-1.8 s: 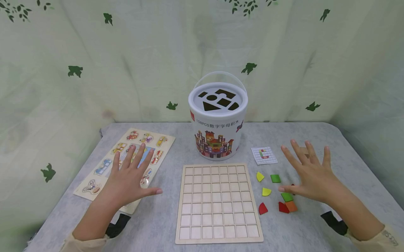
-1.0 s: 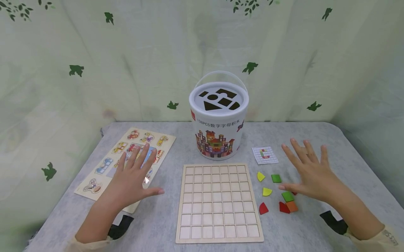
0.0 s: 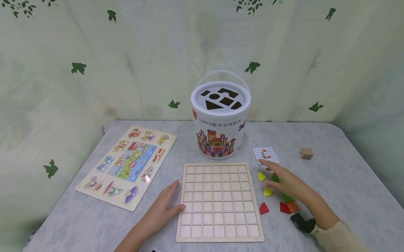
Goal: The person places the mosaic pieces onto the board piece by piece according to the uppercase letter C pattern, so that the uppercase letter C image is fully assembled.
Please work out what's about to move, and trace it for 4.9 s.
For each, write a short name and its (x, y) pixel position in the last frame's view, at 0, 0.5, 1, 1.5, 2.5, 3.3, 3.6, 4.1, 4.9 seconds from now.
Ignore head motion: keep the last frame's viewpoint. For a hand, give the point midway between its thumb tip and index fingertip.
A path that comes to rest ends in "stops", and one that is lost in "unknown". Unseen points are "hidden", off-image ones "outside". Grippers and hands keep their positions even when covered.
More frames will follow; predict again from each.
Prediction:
yellow quarter-circle tile: (261, 176) (261, 177) (258, 173) (226, 163) (207, 177) stops
right hand: (254, 173) (253, 177) (251, 174) (220, 163) (200, 177) (203, 171) (216, 164) (257, 170) (285, 189)

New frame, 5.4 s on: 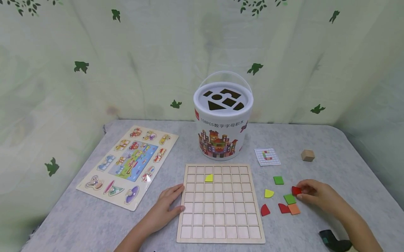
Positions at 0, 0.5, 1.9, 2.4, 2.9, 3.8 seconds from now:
red square tile: (296, 190) (284, 174) (219, 178) stops
right hand: (289, 192) (277, 175) (212, 178) (212, 178) (229, 168) (259, 194)

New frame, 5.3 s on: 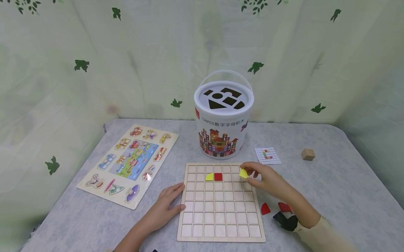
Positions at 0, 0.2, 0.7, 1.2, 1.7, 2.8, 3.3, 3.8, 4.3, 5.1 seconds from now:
yellow quarter-circle tile: (243, 174) (232, 169) (230, 175) (228, 177) stops
green square tile: (279, 178) (279, 178) (279, 178) (279, 178) (279, 178) (279, 178) (278, 179) (278, 179) (260, 167) (214, 172)
right hand: (237, 173) (226, 169) (223, 175) (221, 176) (220, 178) (266, 173) (272, 178) (270, 178) (253, 168) (207, 173)

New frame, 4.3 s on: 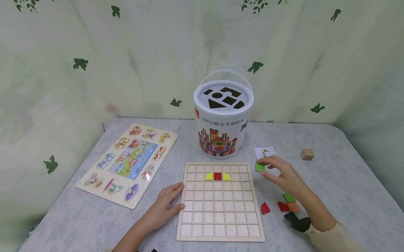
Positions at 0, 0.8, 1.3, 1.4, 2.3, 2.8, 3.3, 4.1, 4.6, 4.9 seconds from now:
green square tile: (259, 167) (213, 172) (210, 184) stops
green square tile: (289, 198) (289, 198) (289, 198) (289, 198) (289, 198) (289, 198) (289, 198) (288, 196) (286, 193) (284, 188)
right hand: (252, 168) (207, 172) (203, 185) (203, 185) (203, 184) (221, 175) (264, 178) (278, 193) (278, 193) (276, 190)

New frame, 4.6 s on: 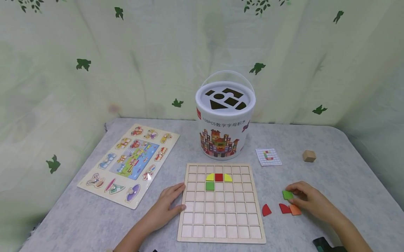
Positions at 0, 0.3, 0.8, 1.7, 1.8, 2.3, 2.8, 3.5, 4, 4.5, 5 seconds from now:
green square tile: (288, 195) (285, 190) (262, 178) (216, 189) (215, 190) (213, 196) (211, 196) stops
right hand: (280, 195) (277, 191) (256, 179) (209, 190) (208, 192) (207, 197) (205, 196) (206, 196) (229, 187) (255, 202) (257, 210)

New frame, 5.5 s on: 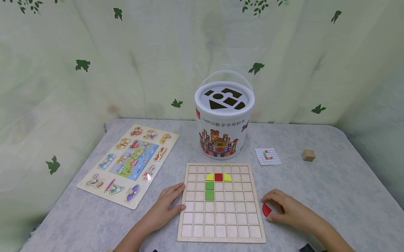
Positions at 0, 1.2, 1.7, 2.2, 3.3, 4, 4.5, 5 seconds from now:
red quarter-circle tile: (266, 210) (249, 204) (219, 207) (212, 207) stops
right hand: (257, 209) (242, 205) (213, 209) (204, 208) (204, 207) (239, 194) (275, 198) (285, 209)

